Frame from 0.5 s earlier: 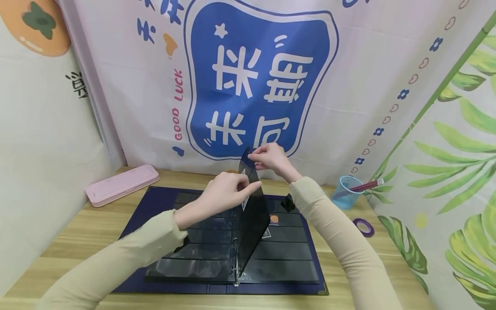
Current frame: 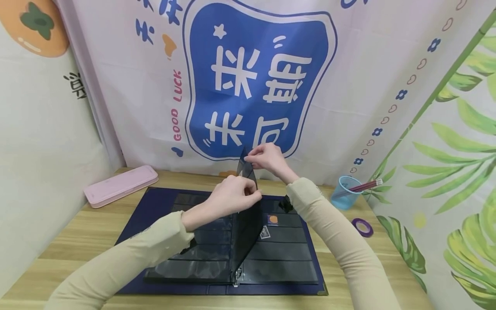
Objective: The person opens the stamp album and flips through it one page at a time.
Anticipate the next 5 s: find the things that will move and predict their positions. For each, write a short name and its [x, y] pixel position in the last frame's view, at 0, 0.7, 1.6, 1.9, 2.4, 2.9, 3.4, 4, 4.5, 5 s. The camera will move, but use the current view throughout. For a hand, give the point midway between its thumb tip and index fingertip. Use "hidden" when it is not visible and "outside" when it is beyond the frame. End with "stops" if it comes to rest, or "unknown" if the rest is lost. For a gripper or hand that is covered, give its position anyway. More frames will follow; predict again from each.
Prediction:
black album page with white and blue stamps: [246, 215] [221, 218] [197, 232] [197, 234] stops
black album page with orange and gray stamps: [277, 239] [277, 239] [277, 239] [277, 239] [277, 239] [277, 239] [271, 230] [268, 231] [267, 228] [257, 211]
left hand: [250, 197] [197, 199] [150, 241] [151, 244] [168, 232] [176, 235] [177, 235] unknown
right hand: [239, 158] [258, 176] [279, 207] [279, 210] [279, 210] [278, 210] [278, 211] [286, 203] [293, 198] [276, 170]

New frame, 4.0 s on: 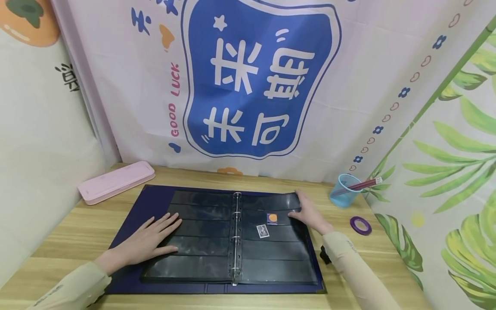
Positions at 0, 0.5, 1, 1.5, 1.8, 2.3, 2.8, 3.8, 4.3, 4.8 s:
black album page with orange and gray stamps: [274, 236] [275, 233] [270, 216] [255, 211] [251, 210] [245, 211] [244, 213] [213, 217] [194, 225] [193, 233]
right hand: [285, 201] [293, 196] [276, 168] [255, 157] [247, 155] [239, 154] [238, 154] [251, 224] unknown

